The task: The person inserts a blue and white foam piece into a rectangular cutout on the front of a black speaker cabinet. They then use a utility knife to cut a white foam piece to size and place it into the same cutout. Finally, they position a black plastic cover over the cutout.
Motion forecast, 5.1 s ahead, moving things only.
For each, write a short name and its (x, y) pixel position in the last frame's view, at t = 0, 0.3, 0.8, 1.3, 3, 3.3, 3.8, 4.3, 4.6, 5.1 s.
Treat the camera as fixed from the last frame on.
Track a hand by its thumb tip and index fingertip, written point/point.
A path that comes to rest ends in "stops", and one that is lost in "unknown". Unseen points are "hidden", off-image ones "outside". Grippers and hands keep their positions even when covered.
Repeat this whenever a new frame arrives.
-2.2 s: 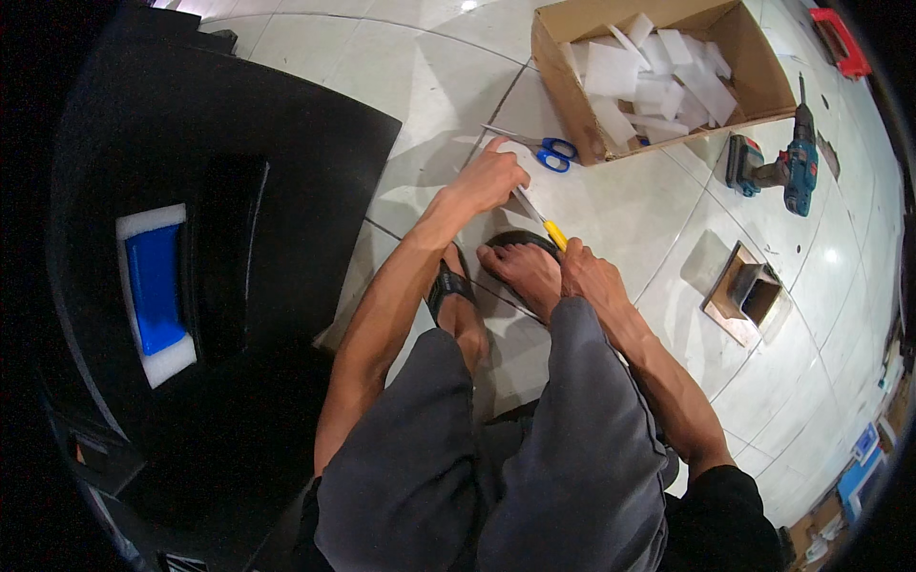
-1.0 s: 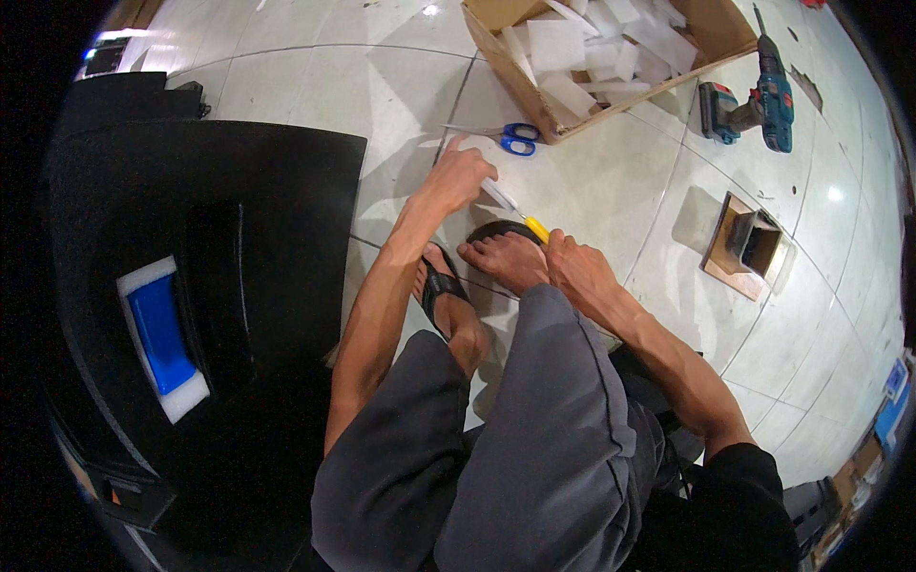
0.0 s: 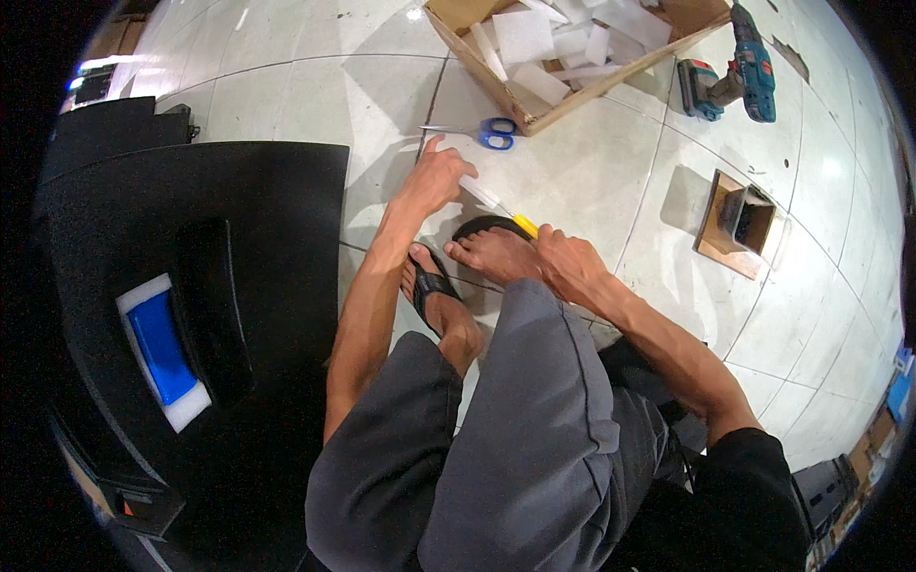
yellow utility knife: (524, 223) (526, 225) (529, 226) (537, 228) (499, 143) (497, 140) (519, 186) (492, 175) (484, 174) (495, 177)
white foam block: (465, 177) (467, 180) (469, 182) (469, 181) (459, 169) (459, 164) (454, 164) (454, 164) (456, 161) (467, 157)
left hand: (451, 182)/(472, 177) (450, 185)/(470, 177) (450, 186)/(469, 176) (452, 183)/(470, 176) (463, 173)/(431, 149) (457, 176)/(440, 160) (455, 175)/(434, 151) (452, 176)/(435, 151) (441, 146)/(426, 133) (452, 146)/(438, 135)
right hand: (546, 256)/(552, 245) (547, 254)/(554, 247) (547, 257)/(554, 247) (551, 252)/(566, 247) (496, 173)/(506, 171) (498, 171)/(509, 167) (534, 205)/(543, 193) (505, 194)/(525, 184) (499, 192)/(520, 183) (509, 193)/(529, 186)

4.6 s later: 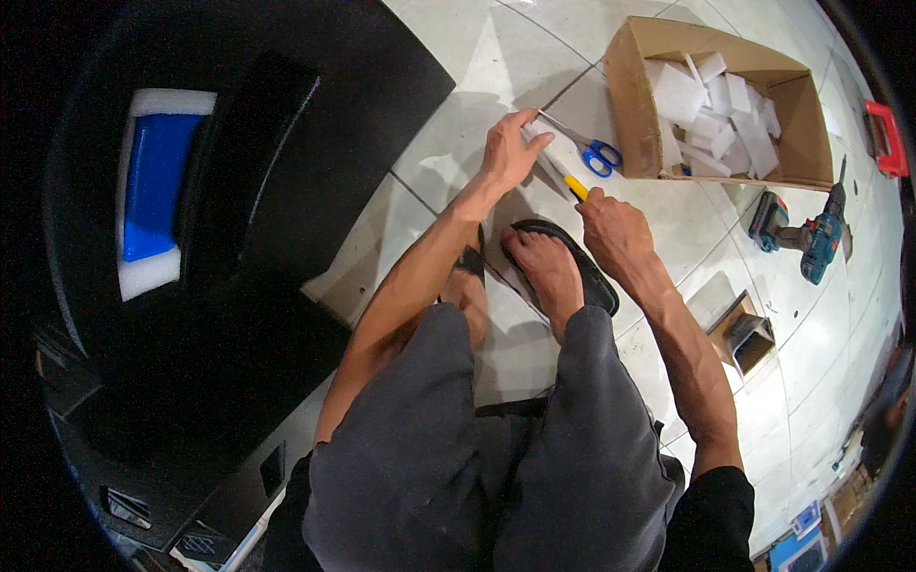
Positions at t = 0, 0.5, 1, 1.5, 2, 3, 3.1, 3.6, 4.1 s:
yellow utility knife: (574, 186) (584, 195) (590, 207) (603, 224) (606, 231) (591, 230) stops
right hand: (580, 210)/(599, 213) (589, 217)/(607, 220) (596, 232)/(616, 237) (605, 248)/(624, 254) (603, 254)/(623, 259) (604, 259)/(613, 255) (602, 258)/(612, 254) (603, 253)/(613, 251) (606, 251)/(614, 246)

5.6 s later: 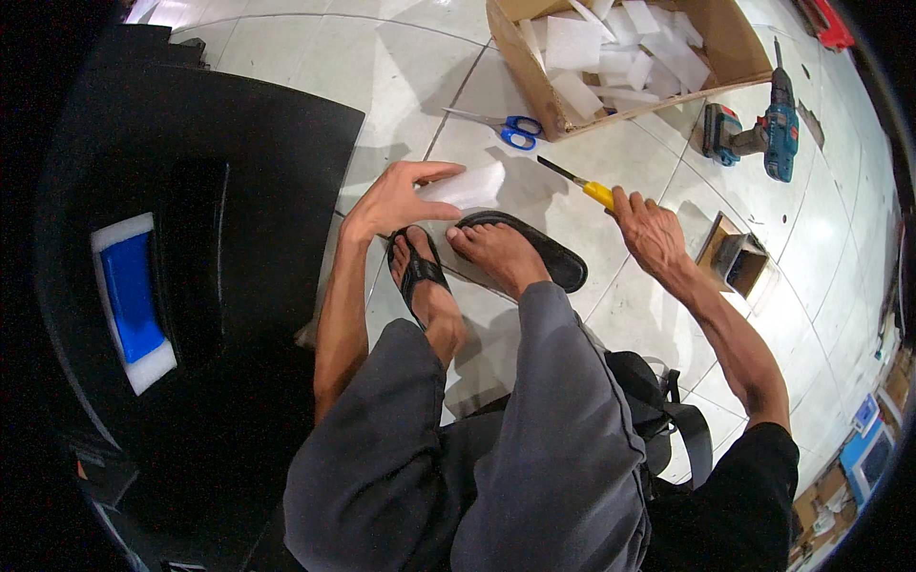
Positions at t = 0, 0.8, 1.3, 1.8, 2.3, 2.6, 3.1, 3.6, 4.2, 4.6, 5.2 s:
yellow utility knife: (595, 192) (575, 127) (569, 118) (534, 228) (534, 221) (528, 225) (537, 231) (542, 218) (529, 201) (530, 198) (536, 203)
white foam block: (465, 187) (492, 194) (488, 181) (442, 156) (439, 156) (433, 164) (430, 164) (457, 169) (460, 159) stops
left hand: (457, 217)/(458, 168) (506, 204)/(499, 166) (479, 169)/(479, 153) (411, 150)/(427, 145) (396, 146)/(429, 135) (383, 153)/(414, 142) (384, 156)/(413, 142) (408, 152)/(440, 143) (412, 150)/(461, 138) stops
right hand: (611, 217)/(616, 198) (539, 176)/(556, 167) (542, 161)/(556, 155) (541, 249)/(543, 221) (542, 247)/(547, 217) (541, 251)/(544, 218) (548, 254)/(551, 222) (550, 242)/(555, 210) (539, 225)/(546, 194) stops

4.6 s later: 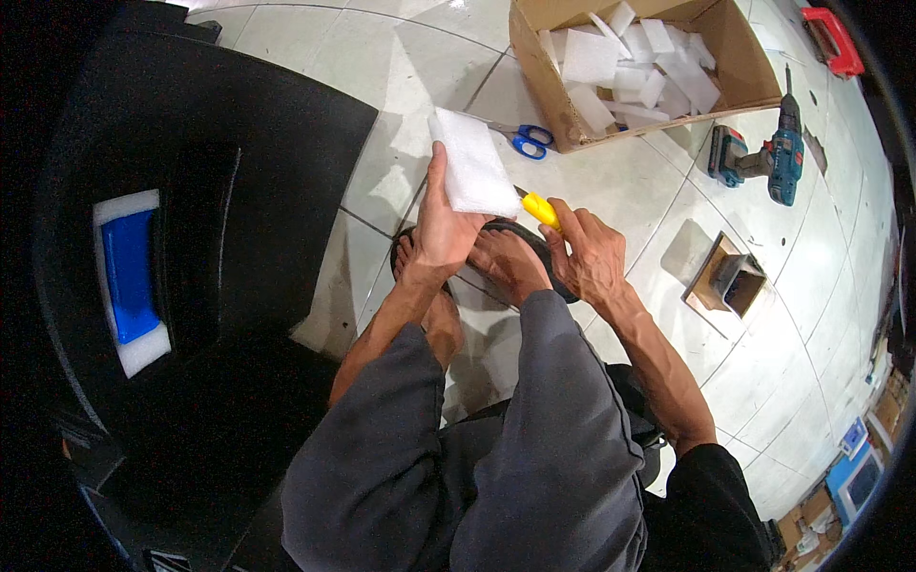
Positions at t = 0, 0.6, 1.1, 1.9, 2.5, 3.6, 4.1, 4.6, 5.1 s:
yellow utility knife: (538, 207) (544, 213) (545, 217) (549, 210) (548, 204) (553, 202) (555, 206) (592, 227) (595, 157)
white foam block: (474, 163) (467, 165) (473, 168) (479, 165) (482, 165) (493, 172) (487, 180) (439, 159) (482, 183)
left hand: (429, 150)/(479, 144) (425, 152)/(473, 145) (431, 154)/(480, 149) (439, 157)/(488, 151) (455, 161)/(493, 155) (477, 177)/(483, 175) (466, 184)/(476, 175) (450, 175)/(448, 173) (489, 196)/(478, 200)
right hand: (548, 232)/(554, 204) (549, 234)/(561, 204) (556, 236)/(565, 226) (558, 229)/(568, 213) (550, 222)/(565, 207) (549, 225)/(563, 191) (562, 228)/(569, 195) (563, 245)/(586, 222) (557, 187)/(570, 185)

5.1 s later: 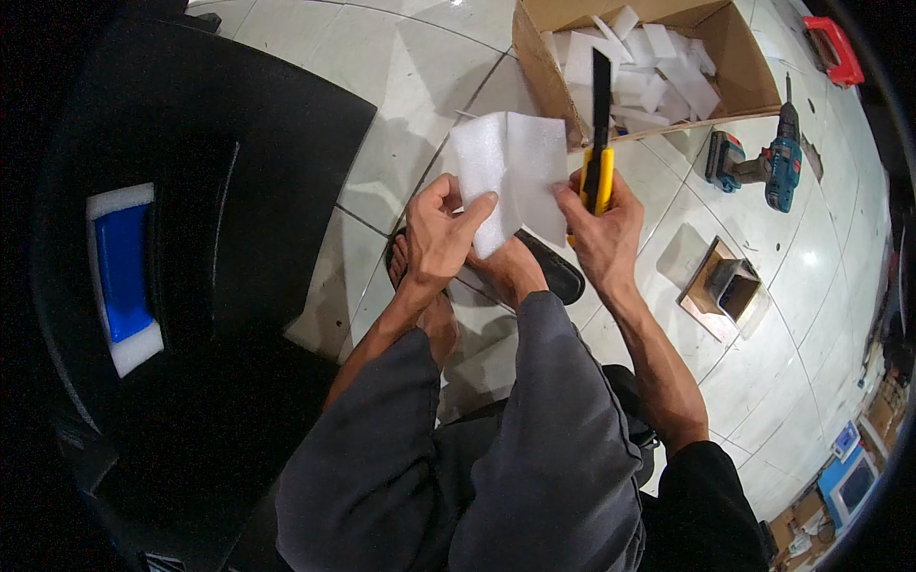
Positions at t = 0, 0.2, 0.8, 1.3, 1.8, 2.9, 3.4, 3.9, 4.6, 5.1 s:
yellow utility knife: (598, 160) (628, 159) (649, 142) (660, 130) (714, 124) (554, 215) (560, 225) (584, 192) (701, 99) (574, 205)
white foam block: (484, 183) (484, 185) (475, 186) (469, 182) (436, 178) (455, 179) (466, 183) (504, 199) (478, 193) (473, 186)
thin white foam slice: (538, 177) (556, 176) (560, 167) (561, 160) (617, 141) (606, 46) stops
left hand: (491, 197)/(479, 200) (481, 194)/(472, 195) (461, 197)/(465, 186) (451, 197)/(457, 189) (434, 192)/(443, 177) (441, 188)/(439, 170) (470, 212)/(464, 170) (499, 224)/(498, 194) (471, 201)/(476, 183) (468, 197)/(470, 171)
right hand: (559, 189)/(572, 187) (584, 184)/(597, 181) (596, 173)/(613, 164) (604, 162)/(619, 153) (658, 151)/(671, 152) (549, 239)/(560, 195) (562, 257)/(571, 203) (538, 220)/(555, 199) (661, 117)/(669, 124) (581, 222)/(580, 236)

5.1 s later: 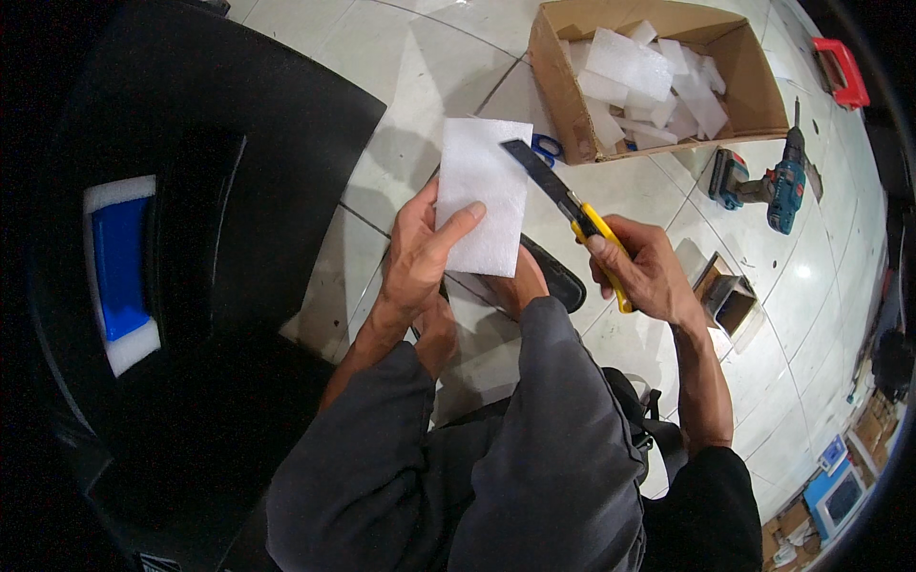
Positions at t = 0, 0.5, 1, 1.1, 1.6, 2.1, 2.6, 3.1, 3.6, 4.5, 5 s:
yellow utility knife: (584, 220) (577, 229) (574, 236) (569, 233) (572, 244) (581, 256) (606, 268) (568, 202) (648, 186) (629, 242) (638, 238)
white foam block: (484, 196) (490, 202) (495, 205) (490, 202) (487, 201) (494, 204) (489, 201) (507, 209) (483, 195) (444, 197) (319, 199)
left hand: (479, 208)/(480, 180) (490, 213)/(489, 187) (493, 214)/(491, 195) (488, 210)/(486, 190) (487, 208)/(484, 191) (487, 209)/(486, 189) (481, 206)/(481, 187) (511, 221)/(508, 196) (479, 195)/(482, 180) (469, 207)/(458, 188) (320, 243)/(272, 193)
right hand: (591, 238)/(587, 251) (583, 245)/(579, 255) (580, 249)/(582, 265) (576, 248)/(580, 264) (579, 258)/(583, 272) (590, 269)/(591, 279) (612, 279)/(613, 291) (539, 236)/(556, 234) (599, 202)/(601, 210) (624, 253)/(638, 249) (627, 240)/(645, 222)

